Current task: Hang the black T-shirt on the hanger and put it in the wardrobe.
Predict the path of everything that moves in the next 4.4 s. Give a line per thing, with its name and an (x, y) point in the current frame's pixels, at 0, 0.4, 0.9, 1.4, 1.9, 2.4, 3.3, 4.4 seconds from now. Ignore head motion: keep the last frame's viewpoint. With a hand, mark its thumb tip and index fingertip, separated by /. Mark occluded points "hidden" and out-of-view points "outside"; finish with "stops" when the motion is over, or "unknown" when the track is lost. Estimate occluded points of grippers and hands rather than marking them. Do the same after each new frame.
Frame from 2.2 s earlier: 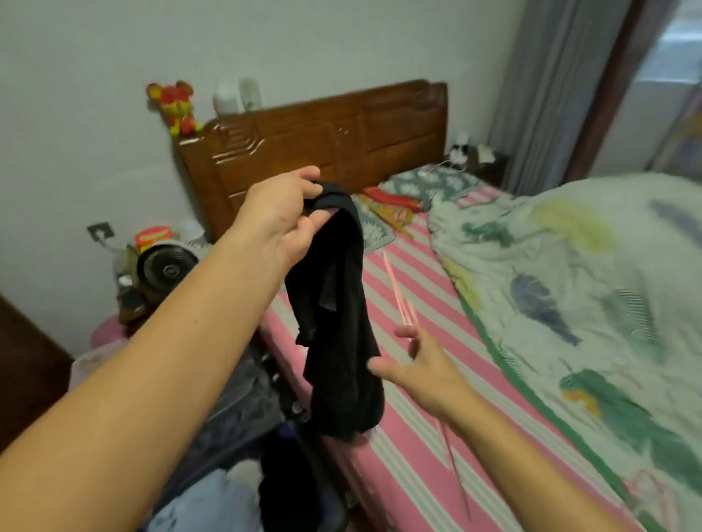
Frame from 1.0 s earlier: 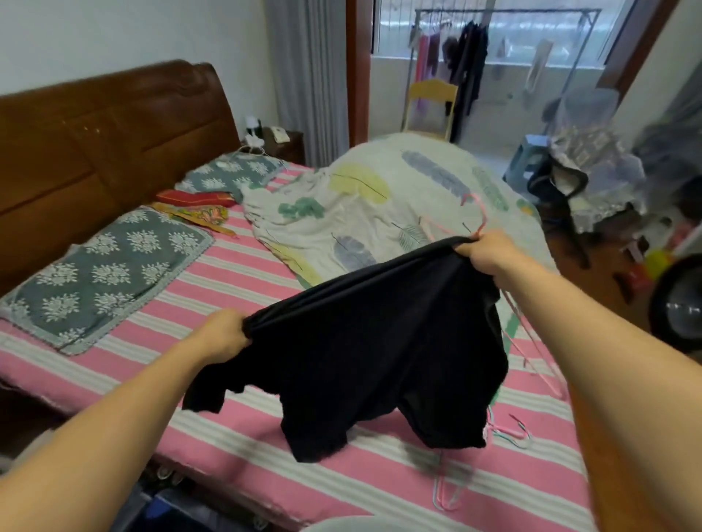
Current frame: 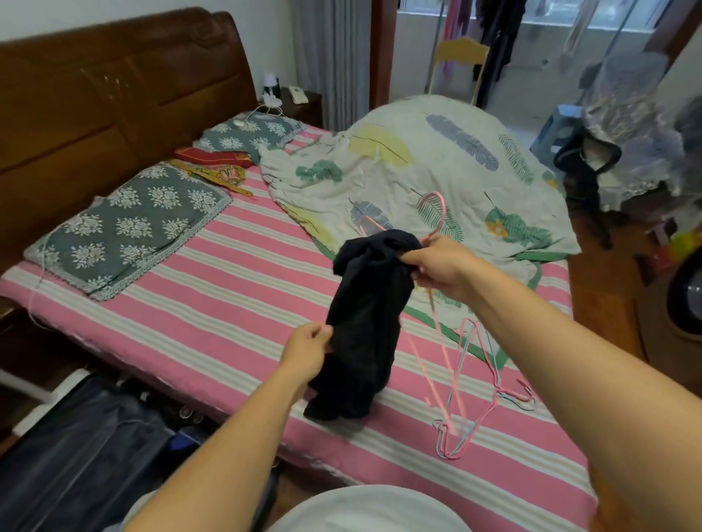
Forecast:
plain black T-shirt: (364, 324) (366, 339) (365, 367) (375, 346) (380, 312) (411, 381) (439, 389) (427, 358)
pink hanger: (430, 296) (475, 297) (424, 317) (411, 272) (443, 244) (458, 342) (487, 316) (459, 285)
left hand: (329, 329)/(332, 344) (364, 251)/(371, 265) (359, 338)/(364, 322) (366, 229)/(371, 222) (330, 224)/(316, 224) (302, 311)/(321, 291) (356, 354)/(388, 357) (397, 258)/(405, 247)
right hand: (399, 260)/(403, 259) (428, 272)/(431, 254) (382, 278)/(379, 287) (392, 246)/(383, 225) (401, 217)/(398, 221) (423, 322)/(423, 328) (462, 306)/(453, 307) (452, 261)/(451, 275)

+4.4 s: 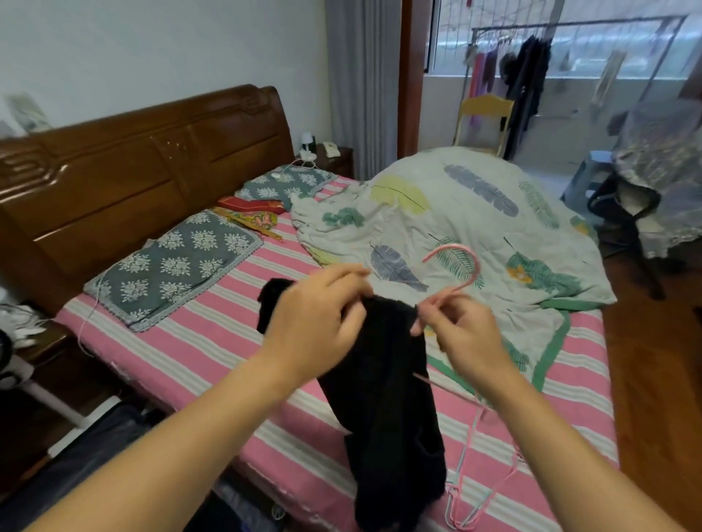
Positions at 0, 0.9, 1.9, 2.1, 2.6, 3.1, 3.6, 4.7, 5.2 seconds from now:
plain black T-shirt: (386, 400) (199, 443) outside outside outside outside hidden hidden hidden
pink hanger: (428, 329) (199, 294) outside outside outside hidden hidden hidden hidden
left hand: (361, 301)/(373, 291) (163, 290)/(187, 279) outside outside unknown
right hand: (422, 306)/(419, 319) (252, 381)/(244, 357) outside outside outside outside unknown

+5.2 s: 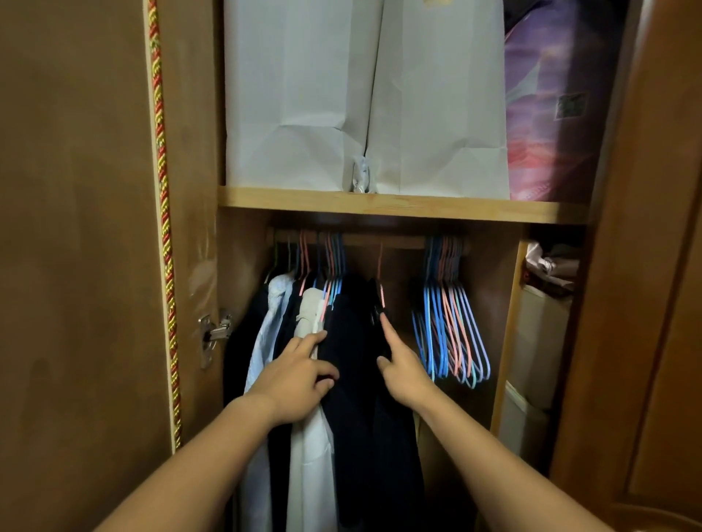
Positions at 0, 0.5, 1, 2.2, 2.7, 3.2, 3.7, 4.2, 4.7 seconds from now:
plain black T-shirt: (395, 439) (360, 443) (361, 418) hidden hidden hidden hidden hidden hidden
pink hanger: (381, 294) (344, 290) (344, 288) hidden hidden hidden hidden hidden hidden
left hand: (334, 378)/(342, 372) (318, 385)/(341, 329) (318, 378)/(341, 336) outside unknown
right hand: (379, 356)/(381, 313) (356, 389)/(350, 340) (443, 321)/(437, 312) unknown

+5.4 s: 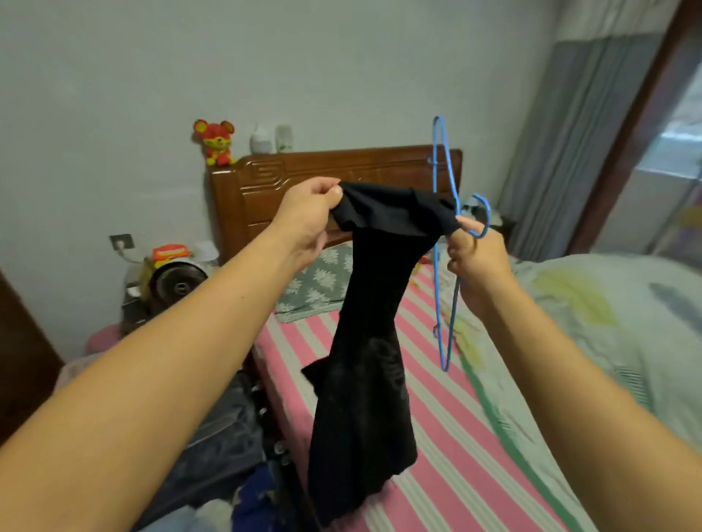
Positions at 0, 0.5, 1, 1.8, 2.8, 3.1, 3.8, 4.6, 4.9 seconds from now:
black T-shirt with grey lettering: (367, 346) (479, 386) (410, 469) (419, 479) (409, 407) (396, 398) (452, 362) (402, 389) (356, 378)
blue hanger: (448, 241) (610, 381) outside outside (532, 379) (586, 394) (536, 315) (437, 278) (336, 198)
left hand: (335, 196)/(346, 190) (430, 304)/(442, 300) (322, 384)/(332, 387) (383, 484)/(371, 461) (409, 312)/(400, 321) (421, 295)/(409, 305) (542, 251)/(535, 263) (402, 239)/(403, 233) (304, 207)/(304, 214)
right hand: (441, 225)/(436, 235) (564, 342)/(555, 329) (568, 526)/(553, 525) outside (542, 364)/(544, 381) (593, 357)/(597, 377) (535, 283)/(537, 303) (525, 361)/(539, 349) (625, 408)/(596, 393)

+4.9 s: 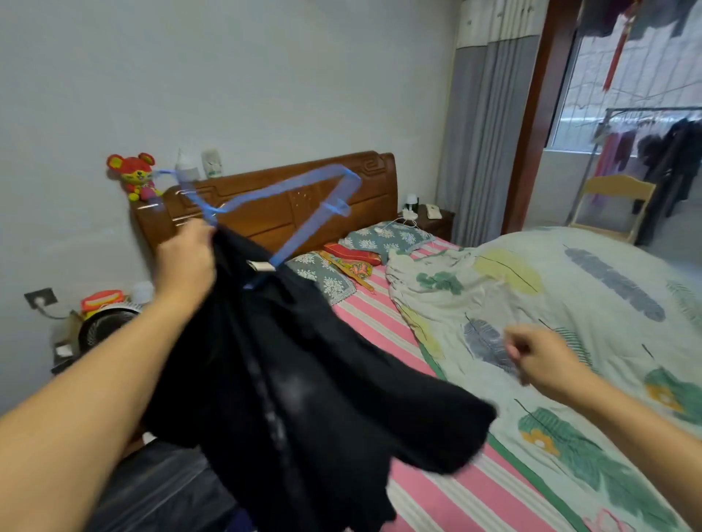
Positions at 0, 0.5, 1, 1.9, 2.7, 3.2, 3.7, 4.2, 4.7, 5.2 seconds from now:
black T-shirt with grey lettering: (302, 395) (253, 387) (289, 412) (320, 413) (310, 451) outside outside outside hidden hidden
blue hanger: (247, 219) (335, 273) (339, 290) (308, 276) (279, 303) (40, 373) outside outside hidden hidden
left hand: (214, 234)/(217, 240) (311, 249)/(305, 260) (334, 228)/(322, 250) (293, 228)/(281, 239) (263, 310)/(252, 307) outside outside outside unknown
right hand: (534, 368)/(507, 360) (406, 293)/(412, 255) (376, 284)/(365, 277) (457, 393)/(424, 379) (343, 305)/(359, 309) (230, 361)/(256, 368) (75, 394)/(107, 386) outside unknown

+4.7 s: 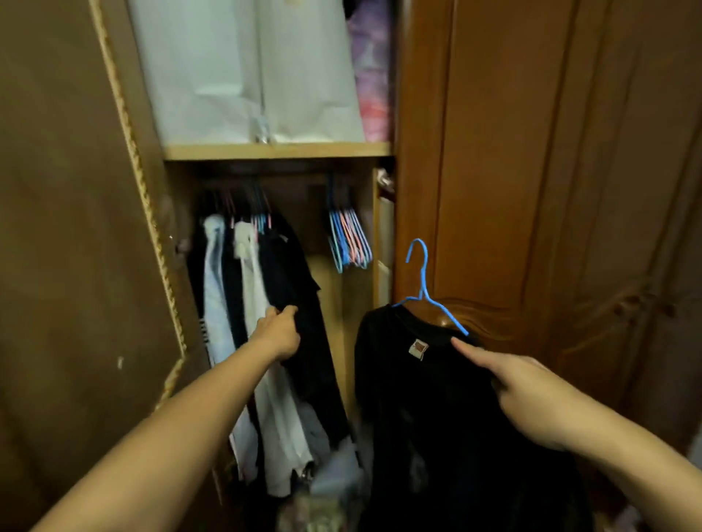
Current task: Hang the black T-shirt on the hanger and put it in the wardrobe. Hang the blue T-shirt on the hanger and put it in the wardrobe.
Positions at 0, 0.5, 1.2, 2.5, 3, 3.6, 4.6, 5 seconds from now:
black T-shirt with grey lettering: (444, 433) (345, 309) (330, 291) (302, 319) hidden hidden hidden hidden
blue hanger: (424, 299) (320, 225) (315, 203) (269, 213) hidden hidden hidden hidden
left hand: (295, 332)/(294, 310) (281, 273)/(274, 269) (258, 287)/(271, 278) (265, 291)/(273, 278) outside outside outside outside
right hand: (502, 384)/(445, 332) (349, 261)/(330, 240) (328, 230)/(313, 209) (281, 262)/(286, 248) outside outside outside unknown

